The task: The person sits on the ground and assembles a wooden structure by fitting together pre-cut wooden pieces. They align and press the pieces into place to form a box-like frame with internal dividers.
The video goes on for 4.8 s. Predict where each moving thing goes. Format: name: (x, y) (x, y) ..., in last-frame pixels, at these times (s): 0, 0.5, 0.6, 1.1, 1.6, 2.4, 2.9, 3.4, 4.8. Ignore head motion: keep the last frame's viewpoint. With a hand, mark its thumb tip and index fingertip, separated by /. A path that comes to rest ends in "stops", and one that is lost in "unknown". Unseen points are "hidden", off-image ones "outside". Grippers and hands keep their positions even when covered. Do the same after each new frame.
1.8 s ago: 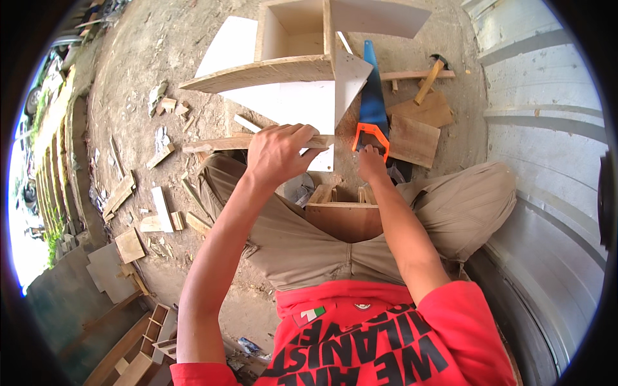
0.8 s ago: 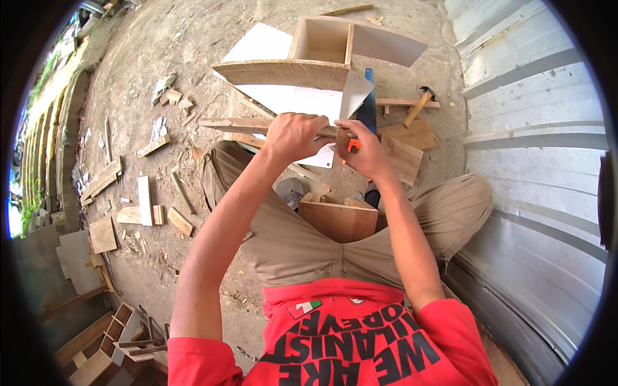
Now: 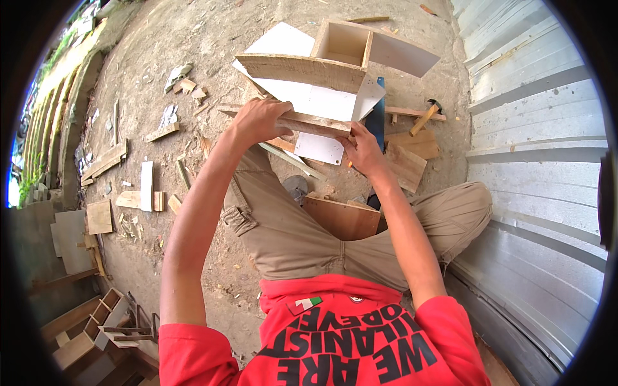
long wooden plank: (290, 121) (293, 120) (293, 120) (297, 119) (295, 120) (301, 121) (309, 124) (322, 124) (332, 122)
left hand: (290, 133)/(289, 110) (295, 126)/(289, 111) (294, 125)/(290, 110) (294, 122)/(293, 112) (295, 125)/(292, 113) (288, 123)/(298, 114) (304, 128)/(307, 116) (321, 130)/(321, 119) (263, 117)/(280, 119)
right hand: (339, 137)/(343, 125) (342, 136)/(345, 123) (342, 136)/(345, 122) (343, 138)/(349, 125) (346, 140)/(352, 127) (350, 140)/(354, 126) (357, 140)/(362, 127) (371, 142)/(376, 131) (376, 142)/(380, 133)

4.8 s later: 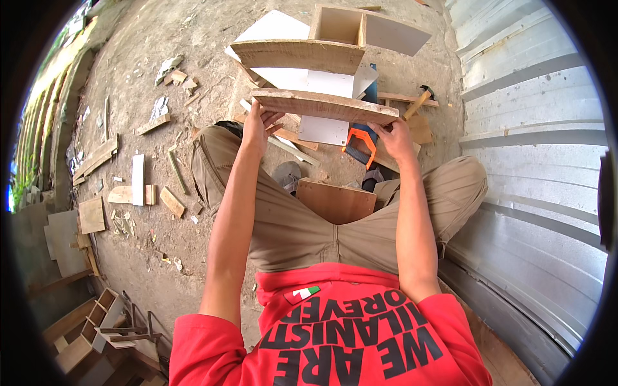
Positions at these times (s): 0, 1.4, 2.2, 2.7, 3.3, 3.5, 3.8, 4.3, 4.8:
left hand: (255, 101)/(272, 104) (243, 98)/(257, 109) unknown
right hand: (370, 124)/(373, 115) (371, 126)/(375, 114) (370, 126)/(374, 116) (370, 126)/(373, 117) (371, 126)/(375, 118) (368, 128)/(378, 120) (352, 130)/(364, 129) (374, 107)/(365, 116) (393, 132)/(386, 129)

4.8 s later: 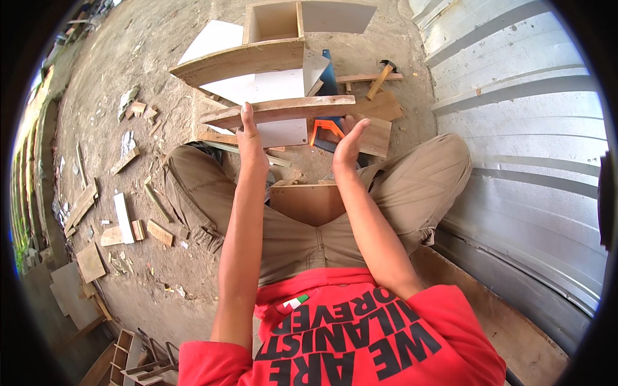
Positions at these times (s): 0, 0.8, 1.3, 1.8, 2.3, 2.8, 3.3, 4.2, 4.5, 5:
small square wooden board: (374, 136) (371, 139) (374, 117) (366, 42) (327, 48) (398, 59) (370, 77) (347, 85) (345, 86) (370, 93)
left hand: (245, 105)/(251, 112) (244, 111)/(242, 115) (251, 109)/(250, 119) (255, 105)/(255, 116) (260, 102)/(255, 113) (254, 104)/(257, 109) stops
right hand: (359, 117)/(352, 114) (350, 132)/(350, 113) (381, 110)/(386, 100) (390, 42)/(403, 34) (344, 42)/(358, 30) (416, 95)/(413, 92) (394, 114)/(379, 108) (349, 126)/(358, 106) (353, 120)/(361, 108) (384, 113)/(389, 111)

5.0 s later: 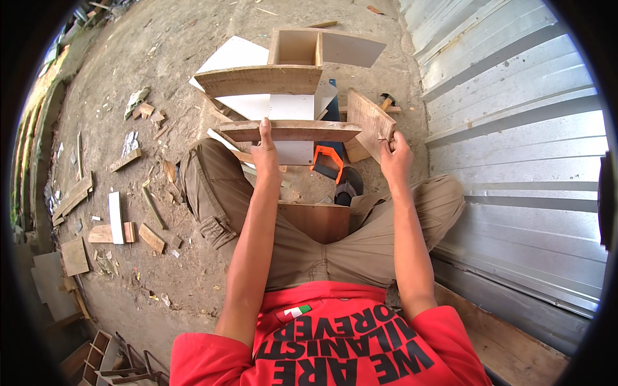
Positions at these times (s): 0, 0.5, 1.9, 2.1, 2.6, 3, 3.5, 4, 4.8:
long wooden plank: (290, 130) (275, 130) (255, 129) (256, 128) (254, 129) (249, 134) (251, 132) stops
small square wooden board: (370, 123) (370, 126) (323, 113) stops
left hand: (265, 119)/(264, 132) (245, 120)/(244, 129) (220, 121)/(224, 127) (222, 119)/(224, 124) (219, 119)/(224, 124) (216, 123)/(221, 129) (215, 124)/(225, 127) (218, 118)/(224, 123) (216, 118)/(221, 122)
right hand: (382, 141)/(386, 139) (374, 150)/(379, 147) (313, 150)/(325, 129) (314, 147)/(325, 127) (313, 147)/(324, 126) (310, 149)/(318, 134) (310, 147)/(315, 139) (310, 150)/(318, 129) (312, 149)/(314, 144)

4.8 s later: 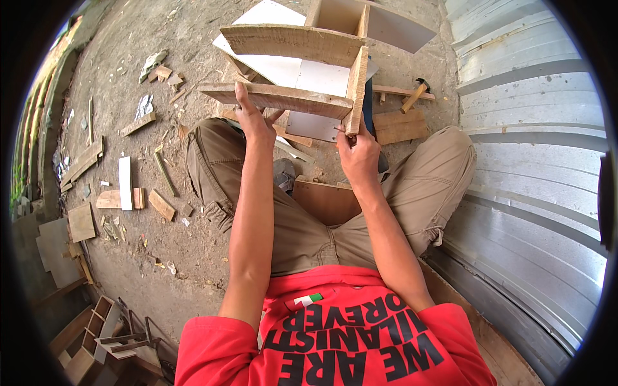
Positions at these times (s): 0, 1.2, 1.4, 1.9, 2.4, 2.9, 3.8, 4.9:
long wooden plank: (276, 98) (277, 95) (277, 95) (277, 97) (276, 97) (277, 96) (279, 95) (292, 96)
small square wooden board: (357, 90) (358, 89) (357, 89) (357, 91) (383, 92) (388, 135) (382, 150) (382, 150)
left hand: (240, 85)/(244, 89) (243, 80)/(244, 87) (241, 80)/(246, 86) (243, 81)/(245, 87) (244, 82)/(248, 87) (244, 80)/(247, 86) (243, 81)/(249, 84) (259, 84)/(258, 87)
right hand: (344, 128)/(346, 123) (342, 129)/(356, 105) (341, 128)/(352, 111) (341, 127)/(350, 114) (364, 123)/(373, 113) (372, 138)/(398, 136) (325, 97)/(342, 102) (351, 96)/(348, 107)

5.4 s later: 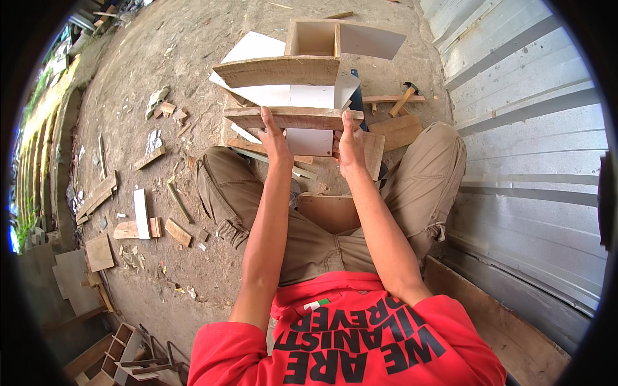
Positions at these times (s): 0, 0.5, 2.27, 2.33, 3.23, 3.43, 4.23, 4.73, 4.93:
long wooden plank: (295, 118) (295, 119) (301, 120) (300, 120) (307, 121) (307, 120) (306, 118) (310, 123) (310, 124)
left hand: (260, 110)/(263, 115) (261, 111)/(263, 116) (269, 113)/(269, 118) (269, 113)/(270, 118) (280, 114)/(281, 121) (276, 114)/(280, 122) (277, 111)/(276, 116) (284, 126)/(273, 147) (271, 80)/(264, 106)
right hand: (343, 112)/(341, 121) (345, 114)/(340, 123) (349, 115)/(356, 124) (342, 118)/(362, 131) (323, 115)/(340, 121) (333, 111)/(345, 122) (337, 106)/(341, 113) (338, 111)/(337, 119) (340, 112)/(342, 120)

